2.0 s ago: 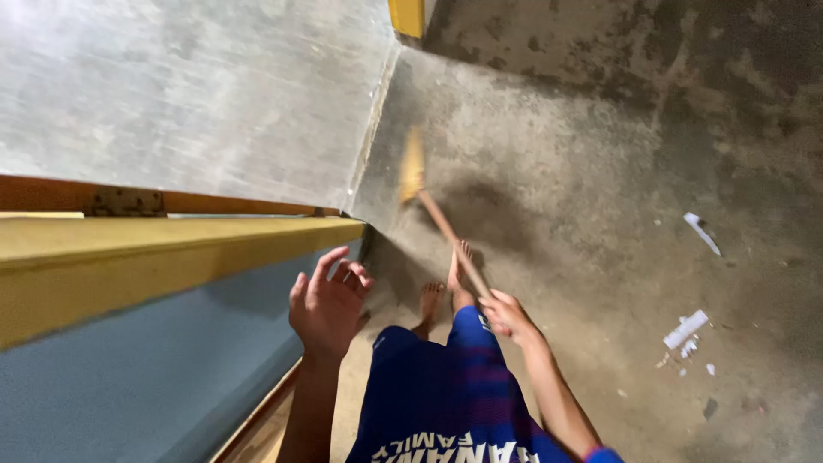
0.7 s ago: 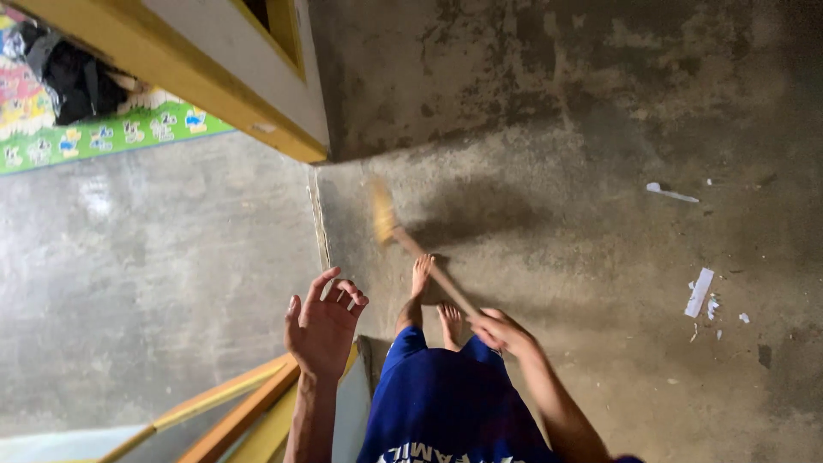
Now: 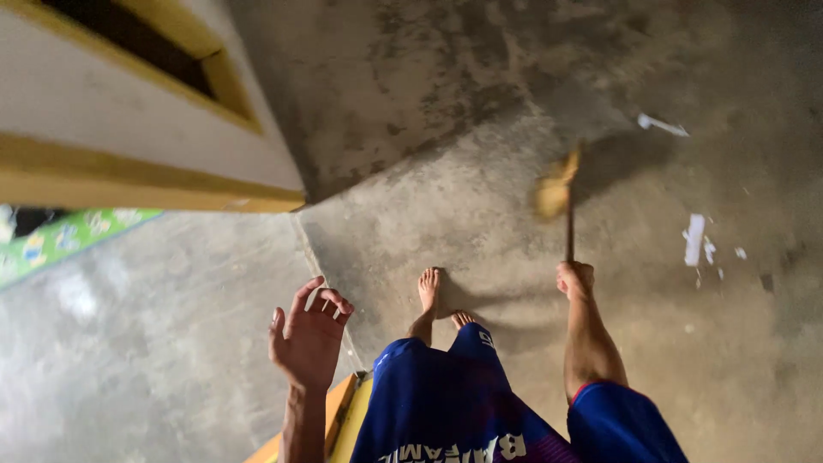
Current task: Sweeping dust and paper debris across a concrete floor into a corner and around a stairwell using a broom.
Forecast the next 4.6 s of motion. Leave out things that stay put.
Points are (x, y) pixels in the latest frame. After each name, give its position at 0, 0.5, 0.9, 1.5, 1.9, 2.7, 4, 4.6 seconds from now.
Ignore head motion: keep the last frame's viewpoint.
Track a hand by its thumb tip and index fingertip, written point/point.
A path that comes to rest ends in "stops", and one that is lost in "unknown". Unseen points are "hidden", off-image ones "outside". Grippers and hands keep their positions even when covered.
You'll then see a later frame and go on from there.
straw broom with wooden handle: (568, 208) (646, 359) (562, 453) (709, 367) outside (649, 307) (760, 350) outside
left hand: (277, 311)/(321, 281) (442, 239)/(484, 242) (559, 283)/(590, 291) (782, 375)/(782, 387) outside outside outside outside
right hand: (555, 265)/(558, 269) (593, 447)/(598, 448) (551, 443)/(543, 444) (634, 458)/(622, 448) outside (592, 343)/(590, 353) (711, 362)/(716, 374) outside

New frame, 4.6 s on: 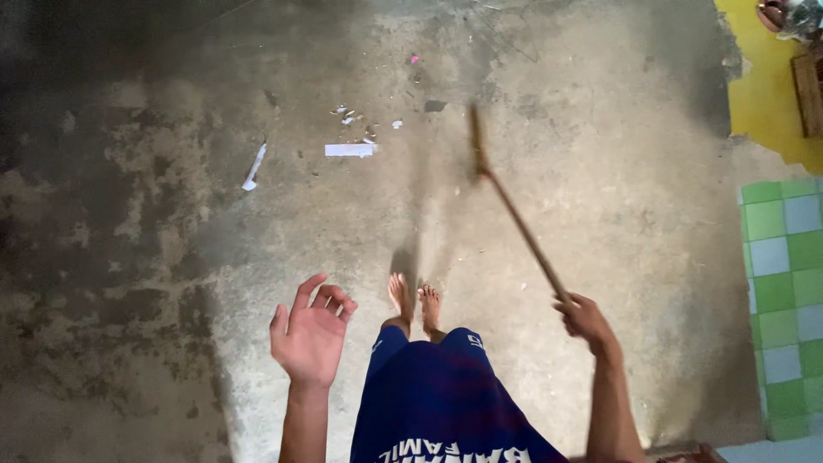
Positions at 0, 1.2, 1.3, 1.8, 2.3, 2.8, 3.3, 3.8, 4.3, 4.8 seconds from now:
straw broom with wooden handle: (505, 201) (480, 149) (517, 171) (444, 178) (342, 60) (348, 234) (359, 137) (340, 124) (379, 166) (414, 78)
small white paper scraps: (352, 120) (352, 120) (352, 120) (352, 120) (320, 82) (300, 45) stops
left hand: (278, 306)/(323, 277) (212, 213)/(263, 192) (217, 202)/(266, 184) (213, 210)/(257, 183) (224, 226)/(257, 193) (238, 221)/(264, 187) (236, 246)/(260, 208) (242, 219)/(269, 185) (236, 202)/(265, 169) (242, 154)/(277, 127)
right hand: (559, 304)/(552, 301) (533, 254)/(530, 266) (582, 279)/(584, 291) (465, 228)/(471, 235) (397, 125)/(404, 134) (437, 212)/(451, 210) (410, 142)/(413, 142) (438, 174)/(441, 175) (446, 176)/(448, 180) (497, 155)/(495, 136)

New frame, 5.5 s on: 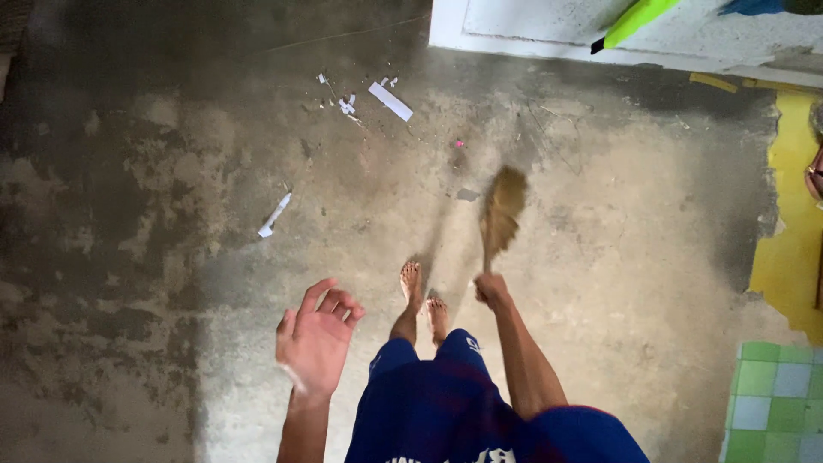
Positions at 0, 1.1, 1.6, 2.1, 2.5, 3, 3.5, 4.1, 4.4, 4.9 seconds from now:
straw broom with wooden handle: (492, 229) (542, 325) (432, 194) (484, 146) (527, 169) (432, 70) (606, 67) (457, 54) (441, 43) (375, 228)
left hand: (286, 310)/(332, 281) (291, 216)/(340, 205) (272, 220)/(322, 208) (265, 216)/(315, 200) (263, 219)/(309, 199) (272, 172)/(315, 153) (302, 136)/(341, 125) (302, 137)/(339, 123) (304, 158)/(337, 133) (298, 195)/(327, 162)
right hand: (476, 277)/(477, 283) (513, 386)/(518, 390) (436, 263)/(437, 272) (507, 256)/(510, 247) (508, 216)/(510, 228) (474, 139)/(472, 144) (617, 136)/(620, 133) (479, 114)/(484, 113) (485, 121)/(488, 120) (486, 211)/(485, 215)

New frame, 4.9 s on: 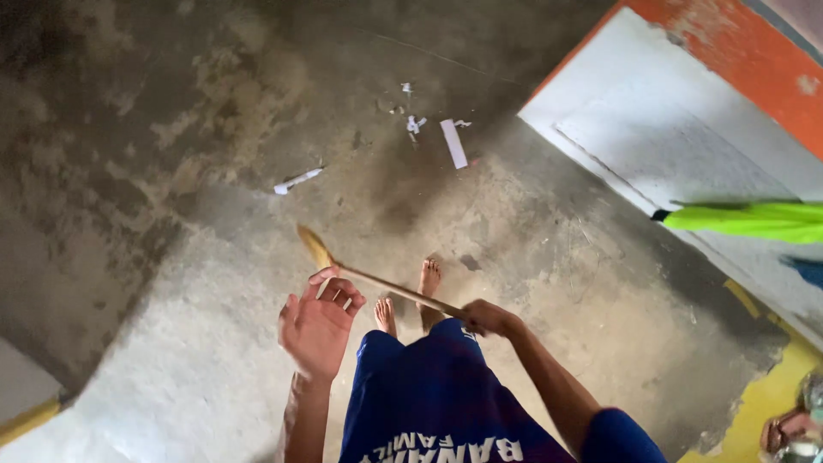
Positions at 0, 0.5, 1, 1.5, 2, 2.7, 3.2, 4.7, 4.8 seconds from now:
straw broom with wooden handle: (365, 277) (450, 173) (434, 171) (460, 218) (442, 154) (354, 301) (404, 139) (314, 175) (305, 196)
twisted white paper strip: (297, 180) (297, 180) (297, 180) (297, 180) (297, 180) (297, 180) (297, 180) (322, 80) outside
left hand: (288, 297)/(333, 271) (256, 334)/(300, 298) (280, 299)/(323, 270) (277, 295)/(324, 267) (268, 305)/(315, 275) (247, 326)/(293, 292) (195, 375)/(237, 333) outside/(92, 457) outside/(94, 447)
right hand: (465, 322)/(463, 323) (498, 201)/(506, 202) (494, 284)/(500, 290) (520, 252)/(521, 260) (484, 253)/(487, 231) (406, 313)/(409, 312) (431, 217)/(437, 214) (359, 252)/(368, 256) (362, 282)/(374, 281)

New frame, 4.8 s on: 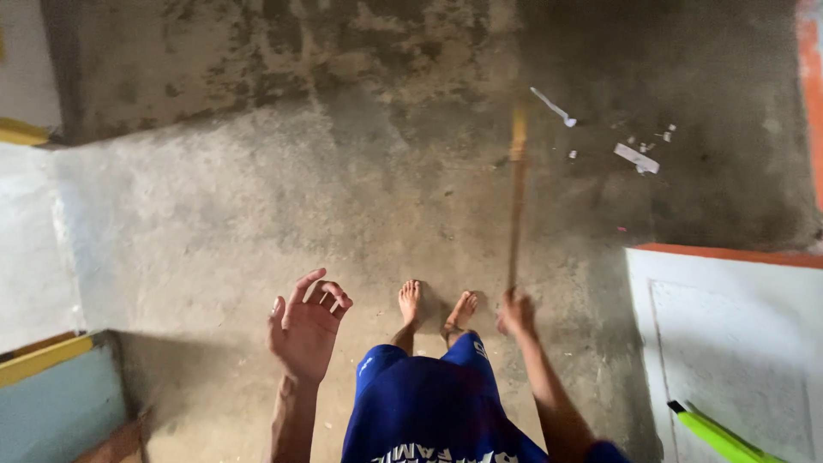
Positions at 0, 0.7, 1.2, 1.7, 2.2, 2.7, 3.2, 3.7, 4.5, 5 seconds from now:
straw broom with wooden handle: (517, 190) (366, 277) (567, 177) (367, 165) (374, 104) (504, 100) (348, 106) (590, 69) (499, 120) (663, 132)
small white paper scraps: (649, 143) (649, 143) (649, 143) (649, 143) (649, 143) (649, 143) (649, 143) (649, 143) (649, 143) (691, 111)
left hand: (278, 299)/(323, 272) (321, 283)/(361, 253) (370, 233)/(407, 206) (292, 174)/(333, 151) (193, 131)/(243, 116) (210, 87)/(261, 80) (250, 30)/(298, 31) outside outside outside
right hand: (504, 291)/(506, 297) (427, 306)/(419, 296) (556, 230)/(559, 240) (427, 227)/(432, 231) (419, 165)/(418, 168) (480, 182)/(481, 193) (405, 163)/(402, 163) (567, 119)/(564, 117) (520, 194)/(517, 187) (605, 186)/(598, 190)

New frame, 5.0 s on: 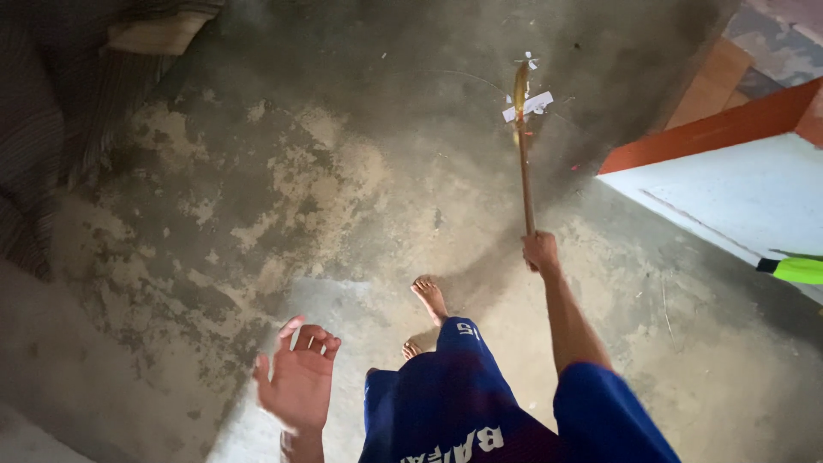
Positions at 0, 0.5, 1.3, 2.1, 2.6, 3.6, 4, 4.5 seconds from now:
straw broom with wooden handle: (523, 152) (481, 255) (358, 230) outside outside (141, 396) (113, 400) outside
small white paper scraps: (529, 62) (523, 78) (523, 78) hidden hidden hidden hidden hidden
left hand: (258, 356)/(299, 320) (275, 329)/(320, 297) (192, 444)/(225, 387) outside outside outside outside outside
right hand: (525, 237)/(524, 241) (582, 301)/(573, 296) (434, 296)/(449, 297) (292, 460)/(297, 453) outside (183, 387)/(181, 388) (174, 440)/(182, 435) outside

